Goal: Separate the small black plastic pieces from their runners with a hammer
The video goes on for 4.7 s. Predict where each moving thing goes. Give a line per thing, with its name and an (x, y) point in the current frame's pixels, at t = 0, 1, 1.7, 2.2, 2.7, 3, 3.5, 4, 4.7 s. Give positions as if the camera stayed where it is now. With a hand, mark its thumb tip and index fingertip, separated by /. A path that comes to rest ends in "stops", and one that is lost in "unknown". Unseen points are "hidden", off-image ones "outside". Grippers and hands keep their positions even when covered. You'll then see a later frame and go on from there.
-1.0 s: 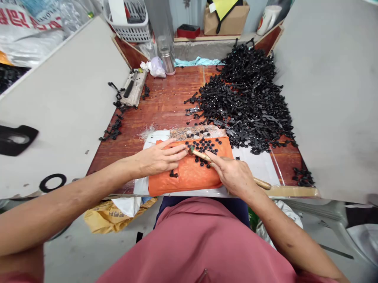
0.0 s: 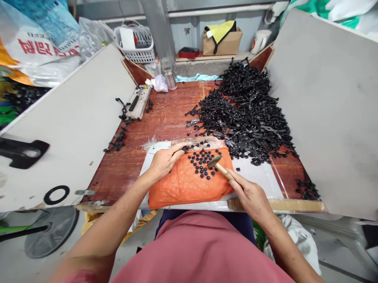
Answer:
wooden-handled hammer with green head: (230, 178) (230, 181) (229, 179) (230, 179) (229, 178) (217, 164) (209, 163) (211, 154) (215, 161)
black plastic runner: (184, 149) (179, 159) (174, 168) (181, 161) stops
left hand: (180, 152)/(185, 145) (178, 146)/(178, 150) (178, 153)/(178, 160) (179, 148)/(179, 152) stops
right hand: (232, 182)/(224, 169) (233, 183)/(227, 173) (232, 183)/(226, 173) (231, 182)/(226, 173) (232, 181)/(226, 170) (214, 164)/(207, 151) (205, 162)/(199, 149) (213, 158)/(208, 145) (219, 165)/(213, 151)

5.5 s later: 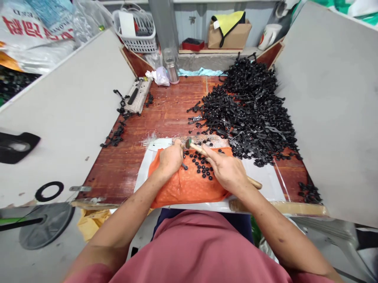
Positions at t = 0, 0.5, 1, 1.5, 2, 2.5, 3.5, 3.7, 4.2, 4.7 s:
wooden-handled hammer with green head: (213, 158) (218, 159) (257, 141) (273, 139) (220, 198) (245, 188) (225, 184) (227, 183) (225, 178) (239, 187)
black plastic runner: (184, 161) (176, 157) hidden hidden hidden hidden hidden hidden hidden hidden
black plastic runner: hidden hidden hidden (257, 147) (196, 174) (191, 181) (191, 181) (192, 181) (193, 177) (192, 173)
left hand: (180, 146)/(179, 147) (174, 140)/(174, 144) (166, 130)/(165, 126) (217, 149)/(218, 141) (197, 164)/(192, 174) (192, 171)/(187, 183) (193, 173)/(188, 184) (193, 173)/(188, 184) (192, 177)/(193, 170) (194, 176)/(195, 172)
right hand: (210, 159)/(204, 145) (216, 162)/(211, 152) (257, 146)/(254, 142) (261, 147)/(258, 148) (223, 194)/(211, 182) (248, 196)/(241, 185) (228, 187)/(218, 170) (227, 186)/(217, 170) (228, 184)/(222, 167) (241, 193)/(236, 177)

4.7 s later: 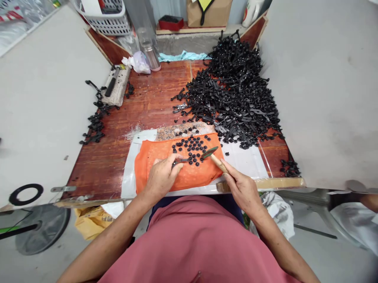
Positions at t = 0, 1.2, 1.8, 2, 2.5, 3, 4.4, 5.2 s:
wooden-handled hammer with green head: (224, 170) (215, 173) (221, 166) (222, 168) (221, 171) (221, 172) (217, 174) (196, 166)
black plastic runner: (178, 161) (180, 165) (177, 163) (177, 163) (178, 164) (178, 164) (180, 165) (160, 166)
left hand: (180, 163)/(182, 160) (183, 164)/(182, 167) (181, 163)/(181, 165) (182, 163)/(181, 165) (182, 164)/(182, 166) (182, 163)/(182, 165) (182, 164)/(181, 167) (164, 169)/(165, 172)
right hand: (226, 174)/(221, 160) (217, 175)/(208, 161) (225, 173)/(219, 156) (226, 175)/(220, 159) (224, 176)/(218, 160) (223, 177)/(218, 160) (216, 177)/(208, 161) (194, 164)/(192, 163)

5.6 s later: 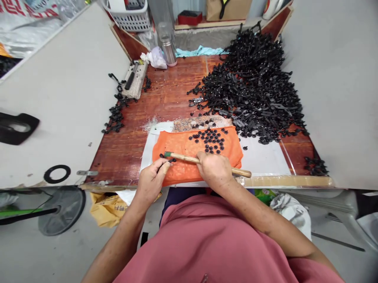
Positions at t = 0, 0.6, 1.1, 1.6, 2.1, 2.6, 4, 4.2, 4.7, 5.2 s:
wooden-handled hammer with green head: (201, 162) (232, 184) (232, 183) (232, 176) (225, 176) (231, 168) (225, 172) (224, 172) (226, 175) (223, 176)
black plastic runner: (168, 160) (187, 159) (190, 160) (190, 161) (190, 162) (191, 161) (190, 160) (182, 170) (185, 166) (184, 147)
left hand: (168, 163)/(171, 167) (188, 161)/(187, 166) (190, 162)/(189, 166) (191, 162)/(187, 165) (191, 162)/(190, 165) (191, 162)/(188, 166) (188, 163)/(188, 160) (174, 164)/(187, 160) (178, 166)/(182, 166) (180, 146)/(182, 147)
right hand: (198, 159)/(200, 161) (237, 190)/(230, 176) (234, 188)/(228, 175) (236, 182)/(228, 164) (229, 179)/(218, 162) (231, 175)/(222, 156) (224, 176)/(216, 159) (224, 175)/(215, 158) (229, 178)/(219, 163) (228, 181)/(219, 167)

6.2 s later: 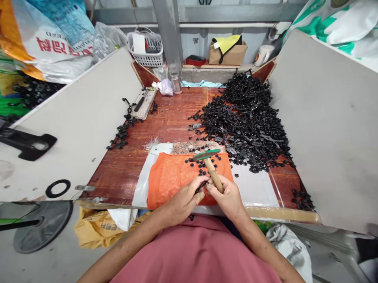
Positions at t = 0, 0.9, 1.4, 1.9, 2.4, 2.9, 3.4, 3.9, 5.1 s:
wooden-handled hammer with green head: (214, 176) (212, 184) (206, 160) (224, 173) (227, 179) (224, 179) (213, 169) (211, 167) (255, 162)
black plastic runner: (201, 187) (202, 204) (175, 190) (176, 173) (182, 168) (183, 169) (183, 170) (183, 169) hidden
left hand: (204, 192)/(210, 181) (198, 205)/(202, 205) (174, 178)/(175, 182) (175, 163)/(172, 171) (181, 156)/(179, 163) (183, 157)/(181, 162) (180, 156)/(180, 157) (179, 156)/(179, 157) unknown
right hand: (207, 184)/(208, 187) (206, 193)/(207, 198) (204, 169)/(202, 169) (221, 180)/(218, 177) (224, 185)/(222, 184) (223, 184)/(220, 181) (211, 170)/(205, 159) (207, 170)/(202, 157) (254, 167)/(252, 166)

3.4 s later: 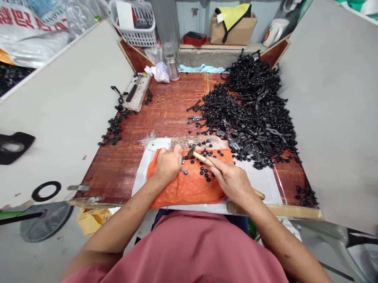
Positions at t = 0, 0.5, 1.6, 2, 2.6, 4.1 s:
wooden-handled hammer with green head: (216, 167) (213, 165) (261, 159) (285, 133) (282, 139) (245, 181)
black plastic runner: hidden hidden hidden hidden (270, 149) (187, 168)
right hand: (213, 168)/(207, 157) (209, 168)/(203, 154) (259, 164)/(257, 163) (288, 140)/(282, 132) (264, 145)/(266, 144) (243, 185)/(239, 187)

